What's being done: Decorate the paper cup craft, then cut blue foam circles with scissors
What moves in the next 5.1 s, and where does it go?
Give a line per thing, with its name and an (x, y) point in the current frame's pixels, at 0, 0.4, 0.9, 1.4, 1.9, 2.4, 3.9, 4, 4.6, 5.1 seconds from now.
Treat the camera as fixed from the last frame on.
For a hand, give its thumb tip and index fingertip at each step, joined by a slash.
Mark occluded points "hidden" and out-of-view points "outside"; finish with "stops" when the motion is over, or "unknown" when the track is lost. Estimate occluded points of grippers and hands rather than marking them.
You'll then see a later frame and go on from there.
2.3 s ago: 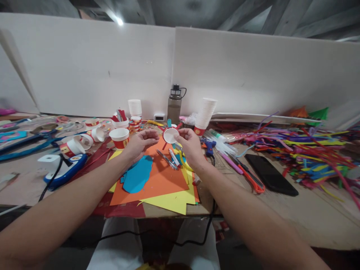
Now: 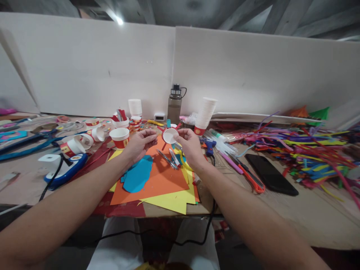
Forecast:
paper cup craft with red and blue strips: (170, 136) (169, 137) (163, 139) (163, 140) (163, 140) (157, 136) (161, 140) stops
left hand: (158, 136)/(155, 134) (159, 134)/(159, 136) (164, 141)/(164, 143) (167, 142)/(165, 144) (168, 145)/(164, 144) (158, 135)/(156, 137) (162, 139)/(160, 141) (164, 141)/(161, 143) stops
right hand: (174, 135)/(178, 133) (173, 137)/(176, 134) (170, 139)/(171, 134) (166, 143)/(166, 144) (169, 140)/(169, 143) (162, 148)/(160, 148) (167, 142)/(171, 135) (167, 142)/(169, 141) (169, 147)/(168, 145) (164, 146)/(165, 144)

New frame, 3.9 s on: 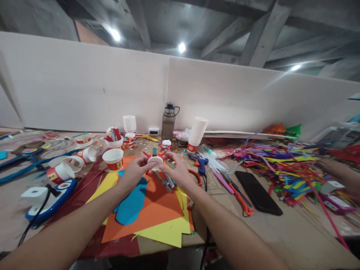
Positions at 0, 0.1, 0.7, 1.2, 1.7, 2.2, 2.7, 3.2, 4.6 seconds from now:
paper cup craft with red and blue strips: (155, 163) (157, 164) (158, 167) (156, 165) (146, 157) (142, 152) (144, 152) (144, 154) (159, 164)
left hand: (156, 162)/(154, 163) (158, 164)/(155, 165) (159, 166)/(157, 165) (157, 166)/(156, 164) (150, 157)/(149, 154) (145, 152)/(144, 149) (146, 153)/(146, 149) (147, 153)/(147, 151) (156, 163)/(155, 162)
right hand: (160, 165)/(164, 156) (161, 166)/(162, 163) (162, 170)/(162, 168) (158, 170)/(159, 167) (169, 158)/(169, 155) (175, 155)/(175, 154) (161, 181)/(161, 178) (166, 177)/(163, 174) (162, 166)/(164, 168)

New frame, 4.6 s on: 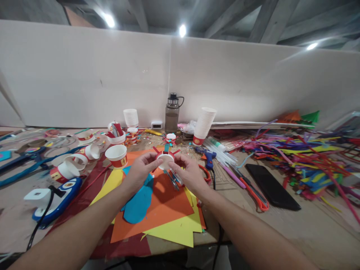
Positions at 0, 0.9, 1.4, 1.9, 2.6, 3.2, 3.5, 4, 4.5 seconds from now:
paper cup craft with red and blue strips: (165, 160) (151, 150) (155, 154) (155, 154) (152, 153) (153, 156) (149, 152) (151, 153) (161, 159)
white marker with red end: hidden (176, 175) (176, 175) (176, 175) (176, 175) (172, 172) (179, 160) (185, 158) (179, 159)
left hand: (162, 159)/(161, 158) (152, 151)/(150, 146) (156, 155)/(154, 150) (156, 155)/(155, 152) (152, 152)/(151, 150) (155, 154)/(154, 152) (150, 150)/(150, 150) (151, 151)/(152, 151) (163, 157)/(163, 155)
right hand: (169, 163)/(171, 165) (181, 153)/(180, 153) (187, 149)/(185, 150) (197, 142)/(192, 145) (178, 161)/(176, 161) (174, 171)/(173, 166) (183, 162)/(177, 158) (179, 161)/(180, 149) (168, 160)/(175, 153)

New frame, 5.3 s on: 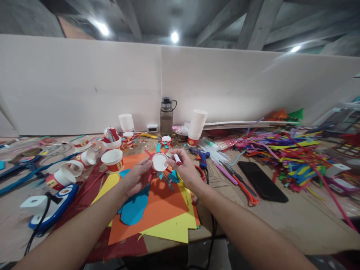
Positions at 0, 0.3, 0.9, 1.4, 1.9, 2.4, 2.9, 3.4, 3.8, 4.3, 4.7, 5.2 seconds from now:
white marker with red end: (177, 159) (187, 158) (184, 158) (178, 163) (176, 165) stops
right hand: (167, 159)/(173, 155) (177, 151)/(178, 155) (175, 154)/(176, 154) (169, 162)/(169, 160) (168, 166)/(166, 161) stops

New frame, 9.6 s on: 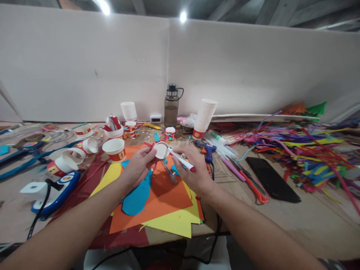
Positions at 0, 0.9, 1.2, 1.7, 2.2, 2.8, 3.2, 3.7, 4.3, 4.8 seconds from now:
paper cup craft with red and blue strips: (161, 151) (160, 150) (160, 150) (161, 150) (162, 150) (164, 153) (165, 155) stops
white marker with red end: (182, 160) (181, 163) (181, 164) (180, 165) (178, 167) (184, 161) (183, 162) stops
left hand: (159, 149)/(161, 147) (159, 150)/(160, 147) (159, 150)/(160, 147) (159, 151)/(159, 150) (159, 152)/(160, 150) (161, 151)/(164, 151) (163, 153)/(167, 154) stops
right hand: (174, 158)/(173, 155) (173, 160)/(172, 158) (172, 160)/(172, 160) (171, 162)/(171, 162) (170, 164)/(170, 163) (173, 159)/(173, 155) (173, 159)/(172, 155) (172, 160)/(171, 156) stops

